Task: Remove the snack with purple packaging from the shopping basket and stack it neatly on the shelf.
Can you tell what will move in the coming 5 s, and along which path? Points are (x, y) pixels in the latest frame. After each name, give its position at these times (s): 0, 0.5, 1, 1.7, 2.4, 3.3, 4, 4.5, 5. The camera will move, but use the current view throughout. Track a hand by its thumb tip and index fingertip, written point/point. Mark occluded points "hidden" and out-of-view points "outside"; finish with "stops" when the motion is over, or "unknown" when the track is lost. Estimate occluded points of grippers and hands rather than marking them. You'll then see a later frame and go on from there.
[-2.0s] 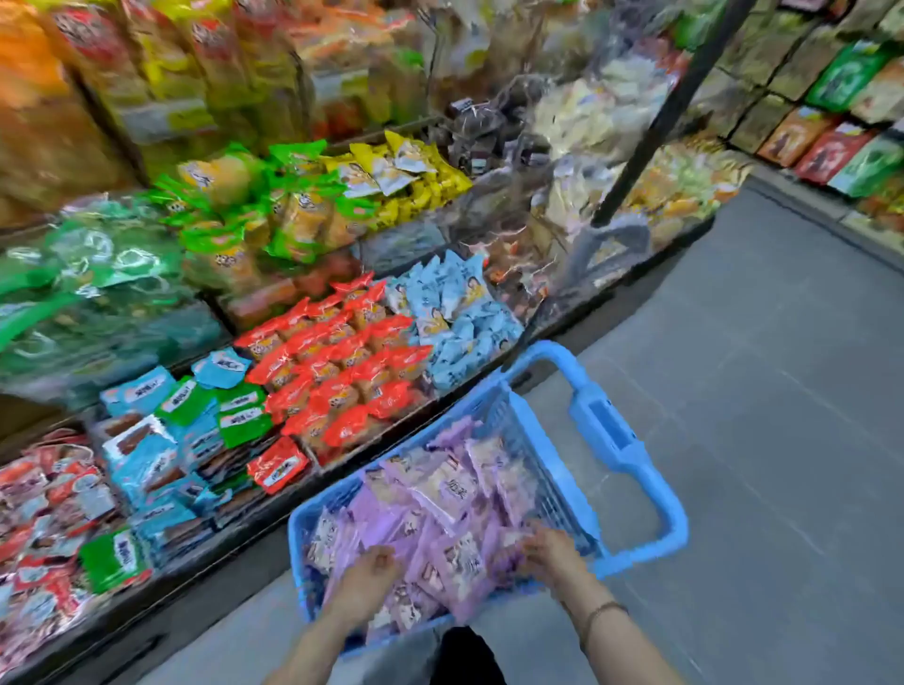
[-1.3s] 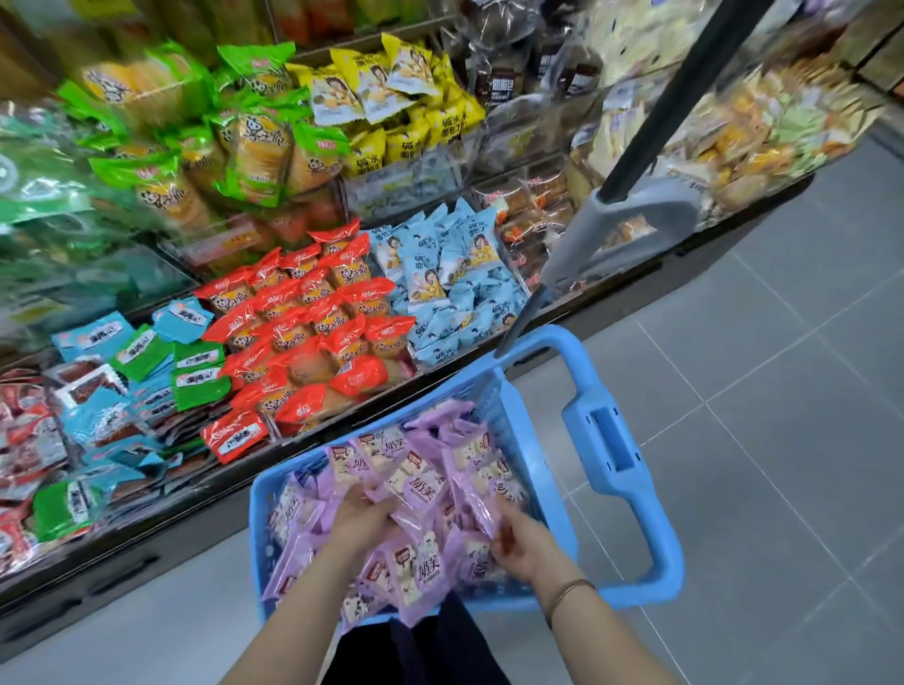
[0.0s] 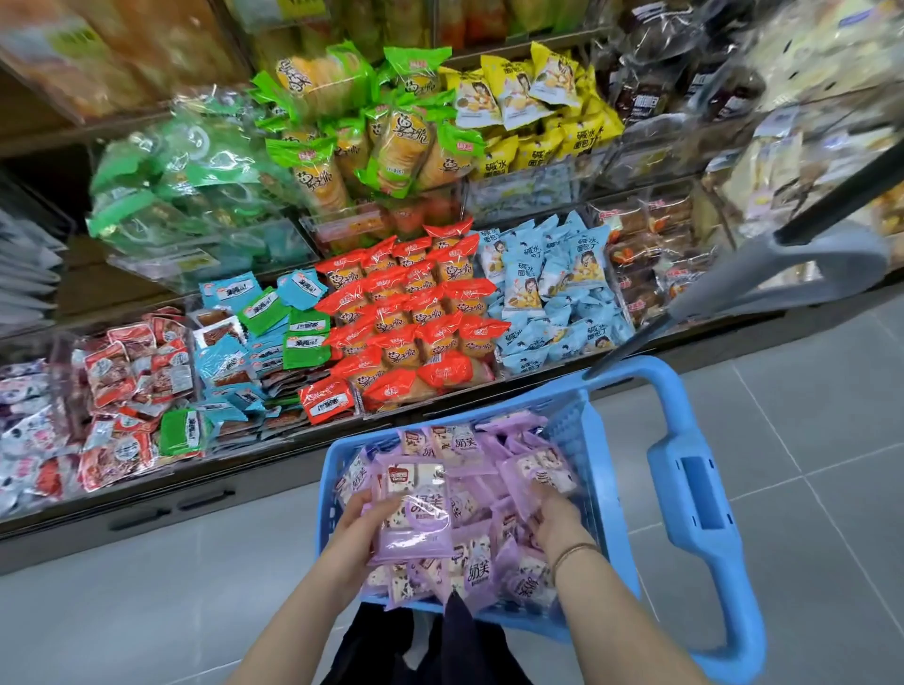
purple snack packet: (412, 508) hidden hidden hidden hidden hidden hidden hidden outside
purple snack packet: (540, 477) (450, 518) (423, 555) (279, 548) outside outside outside outside outside
purple snack packet: hidden (547, 577) (531, 576) (442, 495) (49, 477) outside outside outside outside
left hand: (406, 505)/(398, 496) (436, 480)/(414, 488) (431, 548)/(400, 523) (285, 544)/(292, 524) outside outside outside outside outside
right hand: (529, 488)/(527, 496) (452, 529)/(451, 517) (552, 584)/(555, 555) (449, 532)/(476, 487) (102, 502)/(100, 465) outside outside outside outside

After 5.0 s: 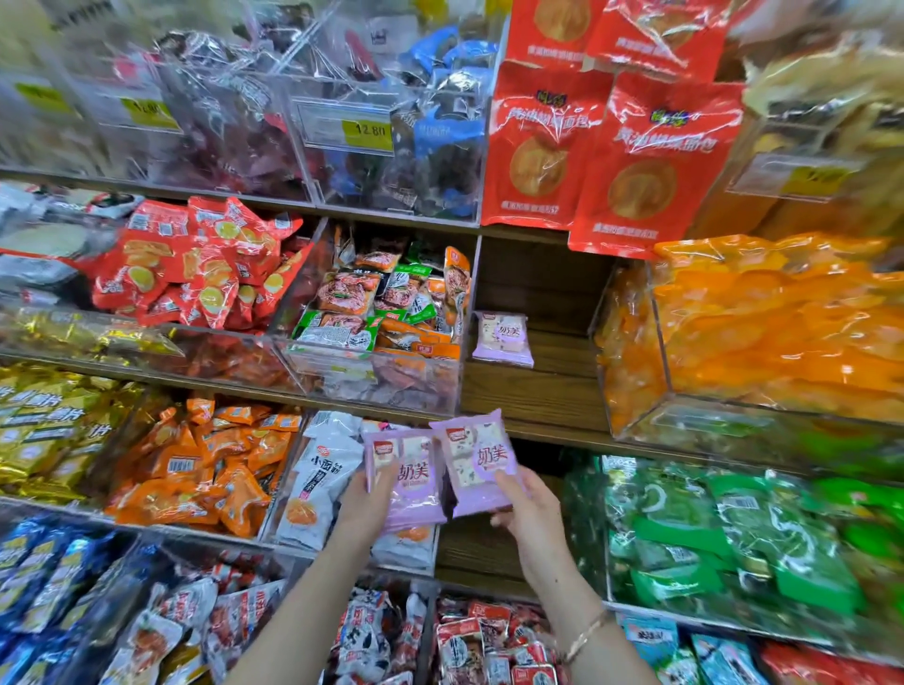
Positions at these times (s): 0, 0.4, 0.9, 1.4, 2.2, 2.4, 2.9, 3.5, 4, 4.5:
purple snack packet: hidden hidden hidden hidden (403, 488) (403, 488) (404, 490) (430, 470) (561, 417) (567, 401)
purple snack packet: (403, 476) (405, 477) (405, 479) (404, 480) (530, 441) (518, 401) (498, 393) stops
purple snack packet: (477, 460) (566, 409) (565, 366) (556, 341) (556, 341) (556, 341) (555, 338) (566, 344) stops
left hand: (391, 453)/(377, 461) (396, 459)/(381, 462) (398, 457)/(382, 463) (395, 458)/(385, 464) (388, 473)/(383, 476) (388, 474)/(386, 474) (387, 470)/(384, 471) (412, 456)/(413, 453) (451, 353)/(433, 337) (443, 349)/(424, 365)
right hand: (494, 473)/(489, 467) (567, 438)/(575, 437) (541, 390)/(560, 373) (512, 384)/(525, 361) (545, 462)/(547, 453) (537, 414)/(539, 410) (532, 364)/(544, 340) (453, 477)/(459, 459) (562, 437)/(565, 429) (560, 444)/(585, 421)

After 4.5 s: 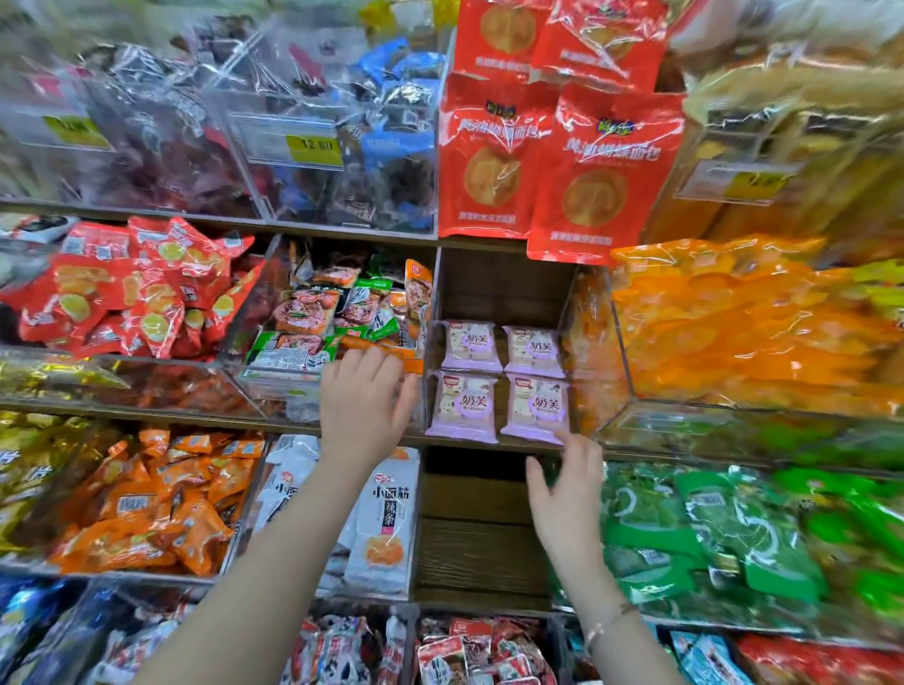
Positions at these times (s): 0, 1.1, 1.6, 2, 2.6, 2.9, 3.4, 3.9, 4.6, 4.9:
left hand: (405, 366)/(387, 383) (454, 615)/(465, 624) outside outside outside outside outside outside outside outside
right hand: (530, 455)/(554, 429) (557, 626)/(550, 612) outside outside outside outside outside outside outside outside

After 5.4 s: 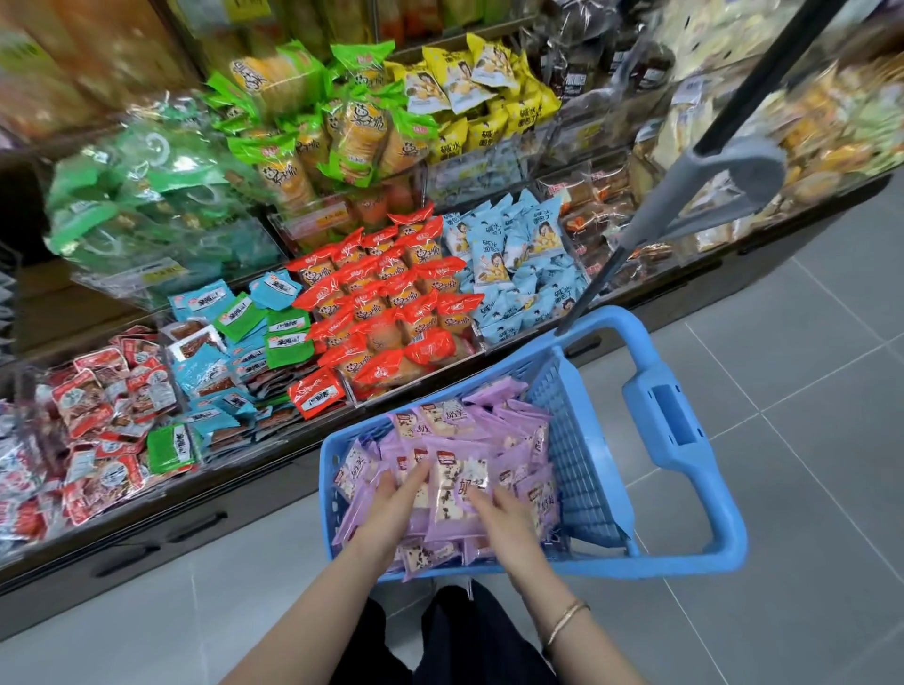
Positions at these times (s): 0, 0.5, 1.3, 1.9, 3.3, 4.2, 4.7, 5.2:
purple snack packet: (459, 487) (405, 499) (348, 508) outside outside outside outside outside
purple snack packet: (537, 501) (538, 502) (518, 466) (214, 485) outside outside stops
left hand: (435, 453)/(406, 453) (415, 488)/(393, 475) (356, 502)/(345, 497) outside/(5, 561) outside outside outside outside
right hand: (465, 485)/(463, 487) (548, 518)/(543, 520) (518, 486)/(526, 480) (252, 495)/(239, 491) outside outside outside outside

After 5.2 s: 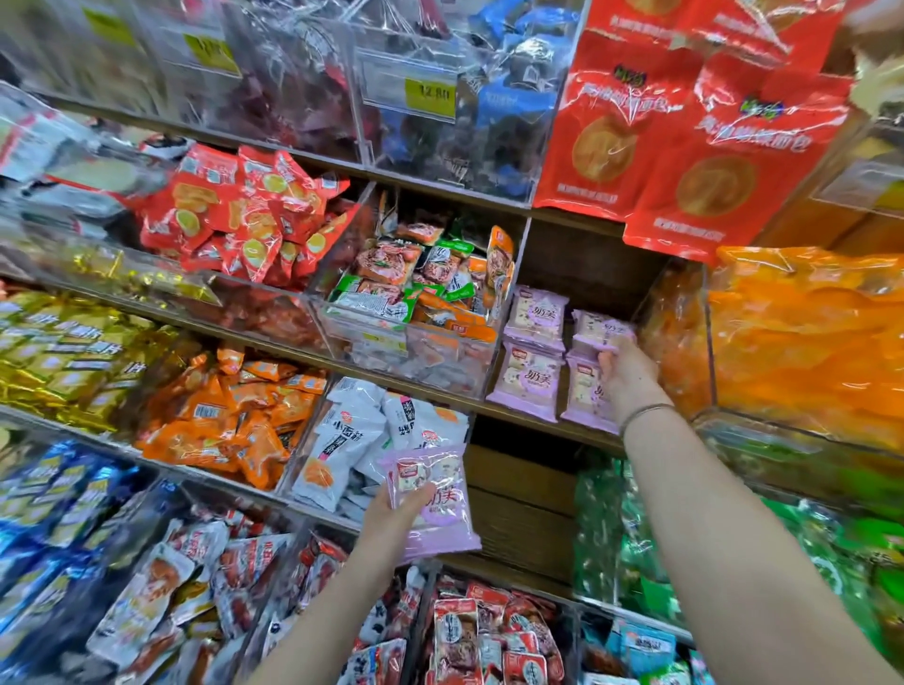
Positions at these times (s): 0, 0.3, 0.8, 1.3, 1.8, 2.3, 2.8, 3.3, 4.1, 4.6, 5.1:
purple snack packet: hidden hidden hidden hidden hidden (431, 505) (430, 504) (430, 504) (593, 378) (614, 323) (612, 319)
purple snack packet: (432, 500) (433, 500) (435, 498) (435, 499) (436, 500) (517, 469) (551, 311) (541, 305) stops
left hand: (431, 477)/(394, 471) (434, 479)/(405, 473) (440, 479)/(411, 471) (435, 478)/(410, 472) (430, 474)/(411, 474) (412, 488)/(430, 497) (409, 486)/(425, 494) (412, 485)/(426, 488) (509, 330)/(482, 312) (503, 330)/(480, 337) (501, 330)/(477, 337)
right hand: (614, 335)/(616, 342) (622, 352)/(617, 348) (574, 440)/(584, 406) (513, 452)/(518, 407) (517, 460)/(531, 430) (553, 482)/(543, 471) (565, 324)/(575, 319) (547, 336)/(559, 327) (601, 395)/(595, 393) (620, 350)/(611, 352) (602, 348)/(598, 362)

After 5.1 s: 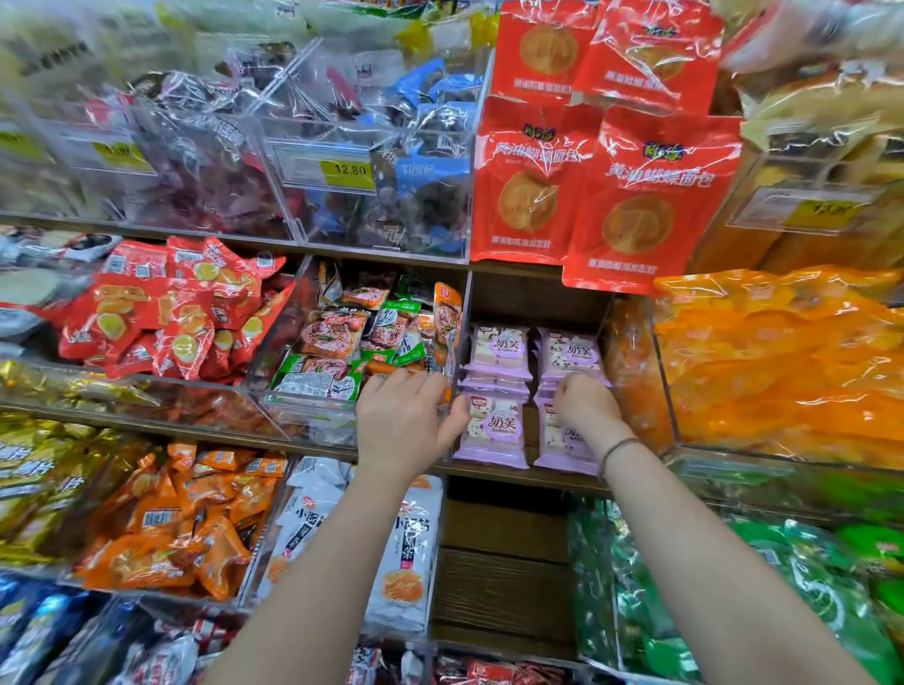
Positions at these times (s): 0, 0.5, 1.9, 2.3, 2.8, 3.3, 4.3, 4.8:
left hand: (455, 391)/(431, 402) (454, 431)/(431, 407) outside outside outside outside outside outside
right hand: (565, 386)/(564, 400) (580, 476)/(572, 469) unknown

